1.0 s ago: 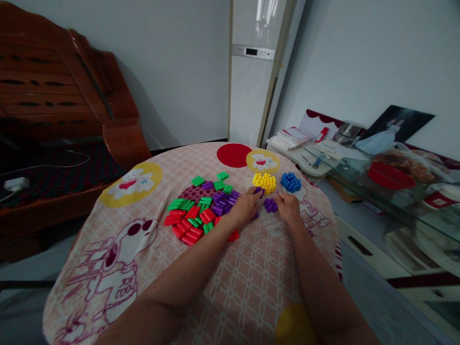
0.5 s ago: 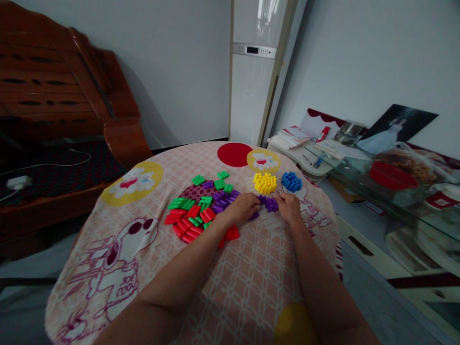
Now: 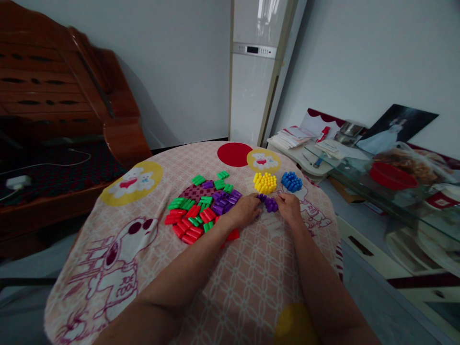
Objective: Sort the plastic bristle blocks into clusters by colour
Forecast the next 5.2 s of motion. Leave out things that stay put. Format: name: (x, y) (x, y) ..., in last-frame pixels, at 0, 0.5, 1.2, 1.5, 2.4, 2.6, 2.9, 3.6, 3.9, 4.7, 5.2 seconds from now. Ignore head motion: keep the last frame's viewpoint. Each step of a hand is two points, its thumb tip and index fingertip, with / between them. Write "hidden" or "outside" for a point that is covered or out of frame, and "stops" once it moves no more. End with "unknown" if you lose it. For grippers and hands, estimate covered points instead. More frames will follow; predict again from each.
purple bristle block: (254, 215) (254, 215) (254, 215) (254, 215) (254, 215) (254, 215) (255, 214) (255, 201) (259, 205) (259, 205) hidden
purple bristle block: (235, 196) (235, 196) (238, 194) (236, 196) (263, 202) (263, 204) (263, 204) hidden hidden hidden hidden
left hand: (260, 210)/(262, 208) (262, 214)/(263, 215) (238, 197)/(238, 194) (237, 196)/(237, 193) (262, 206)/(266, 204) (254, 199)/(256, 198) (251, 219)/(252, 212) (255, 207)/(259, 200) (247, 199)/(253, 189) (245, 198)/(249, 193) (252, 200)/(261, 195)

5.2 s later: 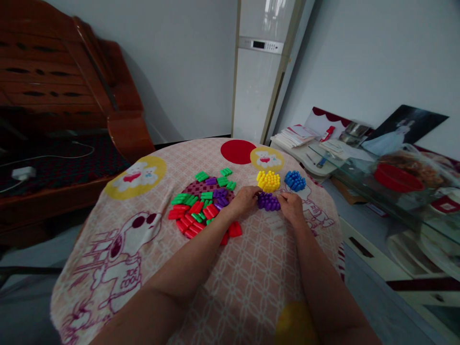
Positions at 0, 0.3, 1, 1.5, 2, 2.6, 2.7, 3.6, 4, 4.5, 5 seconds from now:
purple bristle block: (211, 181) (216, 183) (225, 187) (265, 197) (261, 194) (262, 197) hidden hidden hidden hidden hidden
purple bristle block: hidden hidden hidden hidden hidden (239, 201) (245, 201) (258, 204) (258, 204) (258, 204) hidden
purple bristle block: hidden hidden hidden hidden hidden hidden hidden hidden (230, 206) (237, 195) (275, 203)
left hand: (255, 198)/(264, 193) (227, 182)/(229, 179) (225, 193)/(229, 191) (262, 209)/(261, 210) (258, 200)/(260, 198) (238, 201)/(242, 200) (244, 199)/(248, 200) (229, 199)/(233, 199) (225, 211)/(233, 210) (238, 190)/(240, 191) (271, 206)/(276, 203)

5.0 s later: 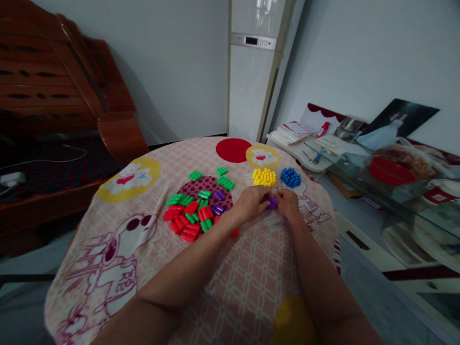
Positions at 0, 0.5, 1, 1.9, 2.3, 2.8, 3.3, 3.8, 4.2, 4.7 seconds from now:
purple bristle block: (219, 195) (219, 195) (226, 195) (237, 196) (249, 194) (263, 200) (259, 207) hidden hidden hidden
purple bristle block: (231, 211) (231, 211) (231, 211) (231, 211) (231, 211) (231, 211) (231, 211) (234, 211) (266, 200) (270, 204)
left hand: (267, 203)/(272, 200) (274, 206)/(276, 208) (237, 184)/(238, 181) (234, 200)/(239, 194) (245, 196)/(253, 191) (257, 205)/(262, 208) (234, 197)/(235, 197) (236, 209)/(239, 209) (264, 207)/(263, 207) (268, 209)/(268, 203)

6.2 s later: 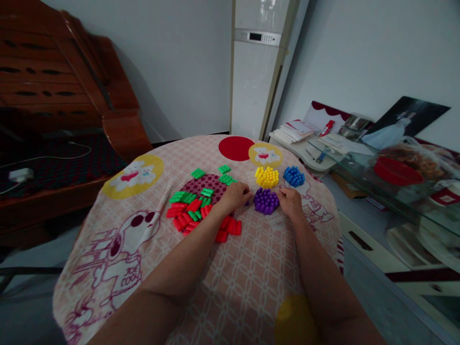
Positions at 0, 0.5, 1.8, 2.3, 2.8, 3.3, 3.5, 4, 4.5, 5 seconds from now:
green bristle block: (224, 169) (224, 169) (226, 169) (230, 197) hidden hidden hidden hidden hidden hidden
green bristle block: (232, 182) (232, 182) (232, 182) (238, 203) stops
green bristle block: hidden hidden hidden hidden (236, 197) (267, 196) (299, 189) (298, 196) stops
green bristle block: hidden hidden hidden hidden hidden hidden hidden (221, 196) (231, 192) (259, 205)
left hand: (252, 194)/(248, 198) (252, 192)/(248, 200) (229, 174)/(226, 168) (234, 201)/(235, 193) (232, 200)/(238, 196) (237, 198)/(244, 186) (222, 194)/(227, 189) (216, 198)/(222, 194) (228, 194)/(230, 189) (254, 206)/(258, 203)
right hand: (277, 191)/(279, 201) (277, 192)/(278, 201) (277, 192)/(279, 201) (277, 192)/(279, 201) (260, 201)/(256, 201) (272, 199)/(271, 200) (299, 192)/(299, 192) (298, 199)/(300, 198) (277, 198)/(274, 195) (259, 208)/(255, 203)

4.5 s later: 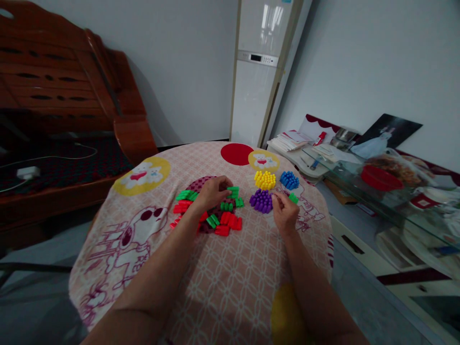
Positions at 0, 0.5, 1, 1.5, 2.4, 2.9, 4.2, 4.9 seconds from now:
green bristle block: (233, 192) (258, 202) (304, 197) (304, 201) (296, 199) (296, 199) (296, 199) hidden
green bristle block: hidden hidden hidden (230, 200) (244, 198) (252, 204) (300, 199) hidden
bunch of red and green bristle blocks: (187, 208) (187, 208) (187, 208) (187, 208) (187, 208) (187, 208) (189, 212) (216, 221)
left hand: (230, 193)/(232, 189) (254, 202)/(257, 200) (230, 206)/(235, 203) (229, 200)/(233, 200) (243, 197)/(245, 194) (251, 204)/(251, 200) (185, 188)/(184, 186) (235, 198)/(239, 194)
right hand: (274, 197)/(271, 194) (258, 205)/(255, 201) (311, 198)/(310, 193) (305, 204)/(304, 199) (305, 195)/(300, 200) (253, 207)/(248, 200) unknown

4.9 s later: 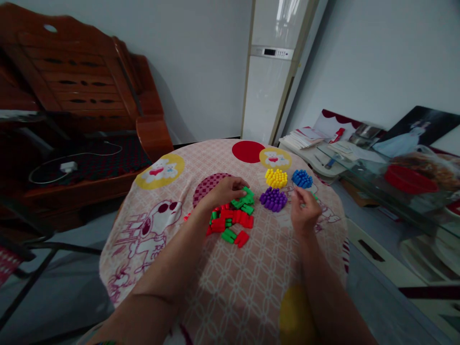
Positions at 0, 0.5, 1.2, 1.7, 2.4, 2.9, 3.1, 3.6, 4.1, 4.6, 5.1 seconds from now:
green bristle block: (247, 194) (265, 192) (324, 194) (316, 198) (317, 197) hidden hidden hidden hidden hidden hidden
green bristle block: hidden hidden (238, 201) (242, 203) (264, 200) (321, 198) (315, 201) (315, 201) hidden hidden hidden
green bristle block: hidden hidden hidden hidden hidden (252, 211) (252, 211) (253, 211) (266, 203) (304, 190) (326, 200)
left hand: (246, 195)/(249, 192) (263, 197)/(260, 191) (234, 198)/(235, 198) (240, 201)/(242, 201) (262, 199)/(262, 197) (254, 192)/(255, 191) (251, 192)/(252, 191) (250, 206)/(251, 206) (262, 205)/(265, 201) (262, 194)/(261, 187) (237, 180)/(237, 176)
right hand: (295, 195)/(294, 190) (266, 201)/(268, 191) (328, 197)/(327, 198) (325, 196)/(322, 192) (267, 204)/(265, 200) (325, 199)/(323, 196) (320, 204)/(319, 201) (327, 205)/(325, 201) (293, 195)/(289, 193) (297, 197)/(295, 191) (325, 203)/(325, 202)

